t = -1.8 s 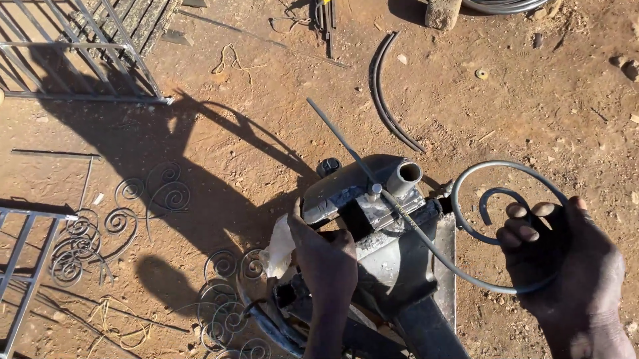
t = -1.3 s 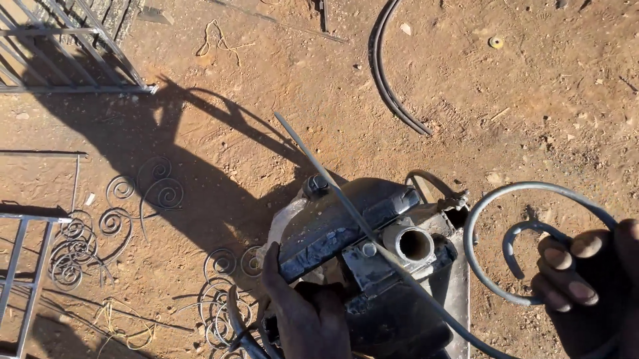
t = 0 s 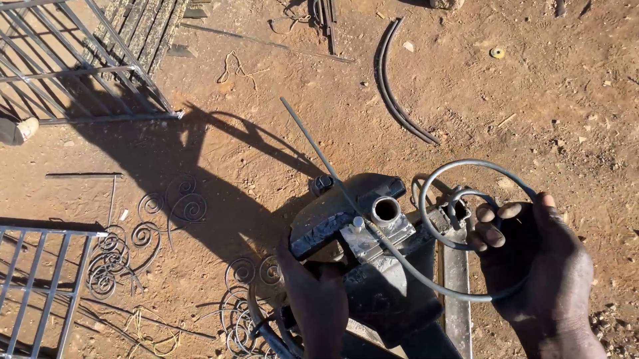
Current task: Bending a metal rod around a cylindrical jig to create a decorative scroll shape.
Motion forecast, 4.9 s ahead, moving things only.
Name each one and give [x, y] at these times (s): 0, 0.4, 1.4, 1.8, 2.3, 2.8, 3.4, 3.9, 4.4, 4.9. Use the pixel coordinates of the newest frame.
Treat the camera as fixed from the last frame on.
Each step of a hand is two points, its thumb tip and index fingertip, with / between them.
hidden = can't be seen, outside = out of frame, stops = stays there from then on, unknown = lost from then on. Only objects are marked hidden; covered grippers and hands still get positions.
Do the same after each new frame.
spiral metal rod with a long tail: [423, 209] [414, 205] [406, 192] [404, 188] [394, 178] [395, 187] [391, 176] [375, 163] [399, 191] [451, 274]
left hand: [324, 270]/[287, 224] [315, 267]/[280, 229] [320, 272]/[289, 230] [314, 265]/[286, 225] [311, 265]/[279, 230] [316, 276]/[282, 232] [317, 270]/[283, 229] [307, 259]/[277, 225] [313, 272]/[286, 239] [317, 272]/[280, 252]
right hand: [542, 196]/[507, 214] [524, 178]/[494, 202] [528, 181]/[487, 200] [512, 165]/[480, 186] [500, 152]/[473, 178] [512, 173]/[474, 193] [490, 156]/[463, 176] [471, 138]/[457, 170] [507, 181]/[486, 204] [579, 267]/[553, 299]

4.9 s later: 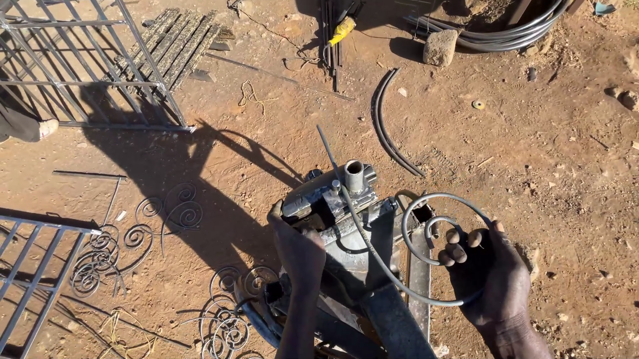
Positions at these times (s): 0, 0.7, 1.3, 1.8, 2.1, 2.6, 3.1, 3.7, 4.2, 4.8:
spiral metal rod with a long tail: [405, 231] [406, 210] [412, 200] [401, 192] [398, 191] [419, 212] [427, 209] [415, 205] [422, 203] [438, 220]
left hand: [303, 232]/[275, 213] [302, 230]/[281, 198] [298, 228]/[280, 198] [299, 230]/[280, 201] [300, 234]/[282, 205] [301, 234]/[281, 203] [300, 226]/[281, 197] [303, 236]/[284, 207] stops
right hand: [495, 225]/[474, 244] [481, 195]/[467, 210] [474, 169]/[463, 191] [465, 165]/[460, 184] [470, 173]/[461, 187] [493, 193]/[481, 210] [491, 172]/[487, 199] [486, 184]/[476, 193] [533, 219]/[494, 198] [543, 232]/[508, 236]

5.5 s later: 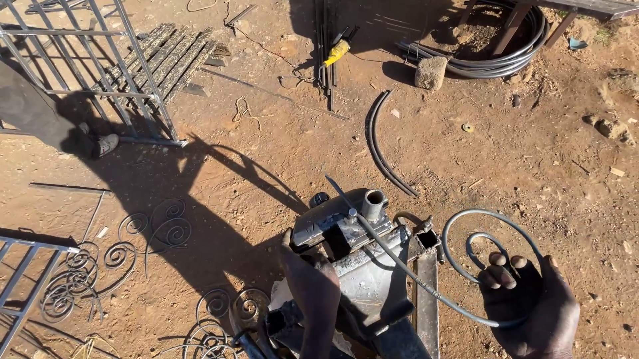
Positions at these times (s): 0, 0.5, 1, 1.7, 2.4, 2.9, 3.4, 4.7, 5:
spiral metal rod with a long tail: [444, 242] [417, 235] [396, 229] [464, 262] [459, 251] [467, 253] [491, 255] [455, 240] [452, 246]

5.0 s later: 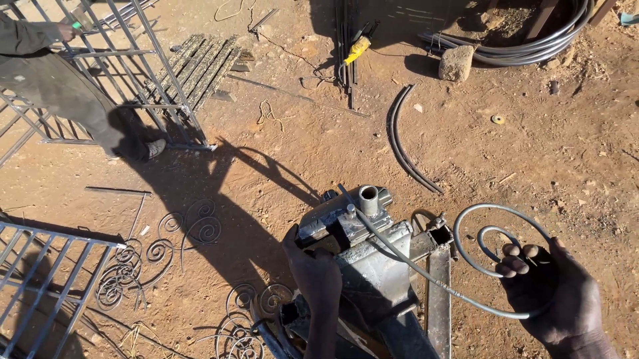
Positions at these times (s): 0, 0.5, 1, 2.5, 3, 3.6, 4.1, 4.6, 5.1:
spiral metal rod with a long tail: [457, 237] [471, 253] [466, 242] hidden [483, 231] [472, 243] [480, 248] [475, 239] [465, 233]
right hand: [554, 242]/[534, 257] [586, 267]/[559, 281] [576, 251]/[551, 264] unknown

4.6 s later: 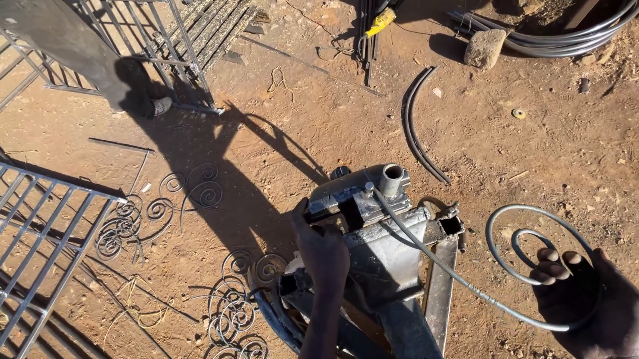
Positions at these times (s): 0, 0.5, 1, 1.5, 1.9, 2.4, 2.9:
spiral metal rod with a long tail: [489, 237] [479, 230] stops
right hand: [596, 251]/[575, 260] [575, 241]/[557, 249] [574, 241]/[554, 248] stops

